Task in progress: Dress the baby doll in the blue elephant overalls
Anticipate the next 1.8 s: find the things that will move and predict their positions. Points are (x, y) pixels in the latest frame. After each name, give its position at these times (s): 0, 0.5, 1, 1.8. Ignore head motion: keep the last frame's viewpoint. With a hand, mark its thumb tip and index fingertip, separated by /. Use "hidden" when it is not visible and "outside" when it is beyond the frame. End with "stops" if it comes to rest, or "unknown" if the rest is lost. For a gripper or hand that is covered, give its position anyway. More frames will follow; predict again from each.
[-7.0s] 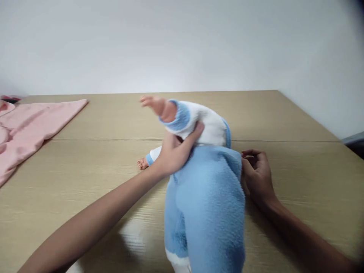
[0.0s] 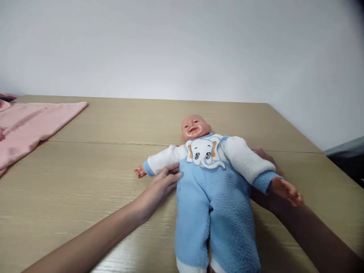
baby doll in white top: (206, 158) (204, 157) (204, 158) (198, 158)
blue fleece overalls: (213, 206) (209, 202) (208, 204) (203, 205)
left hand: (183, 172)/(184, 165) (181, 165)/(174, 159) (157, 159)/(152, 150) (178, 176)/(164, 165)

